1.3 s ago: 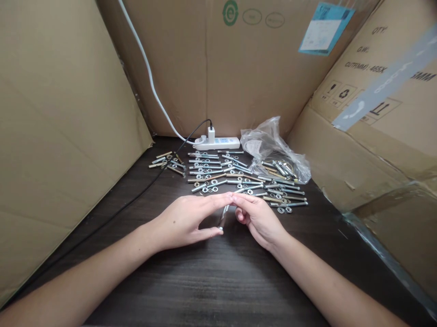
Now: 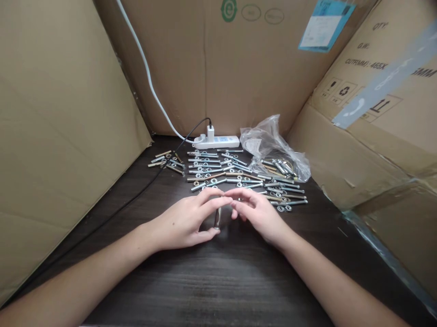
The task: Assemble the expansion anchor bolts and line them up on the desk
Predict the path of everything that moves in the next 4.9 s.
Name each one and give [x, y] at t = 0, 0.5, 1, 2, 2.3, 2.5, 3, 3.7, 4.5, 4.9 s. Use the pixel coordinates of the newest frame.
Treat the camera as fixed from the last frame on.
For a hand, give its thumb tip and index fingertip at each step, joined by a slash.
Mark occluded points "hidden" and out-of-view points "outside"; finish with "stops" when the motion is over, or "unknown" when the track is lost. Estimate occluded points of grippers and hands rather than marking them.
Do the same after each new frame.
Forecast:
small silver hex nut: hidden [256, 199] [256, 199] [256, 201] [256, 203] [256, 202] [256, 205] [229, 202] stops
left hand: [215, 230]/[233, 203] [214, 224]/[226, 197] [213, 224]/[224, 194] [214, 225]/[226, 197] [213, 225]/[225, 197] [213, 225]/[225, 198] [213, 225]/[224, 197] [220, 239]/[235, 203] [221, 233]/[230, 197] [220, 234]/[230, 198]
right hand: [233, 202]/[227, 196] [259, 202]/[252, 201] [256, 206]/[249, 202] [258, 206]/[254, 205] [259, 207]/[256, 207] [259, 207]/[255, 204] [257, 209]/[255, 206] [229, 202]/[225, 203] [232, 198]/[225, 200] [234, 203]/[225, 200]

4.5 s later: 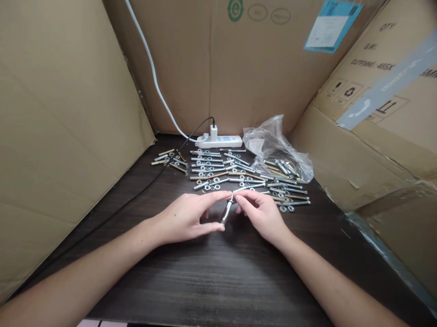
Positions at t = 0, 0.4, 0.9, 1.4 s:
right hand: [235, 197]/[228, 199] [237, 202]/[228, 199] [237, 208]/[227, 198] [242, 200]/[231, 197]

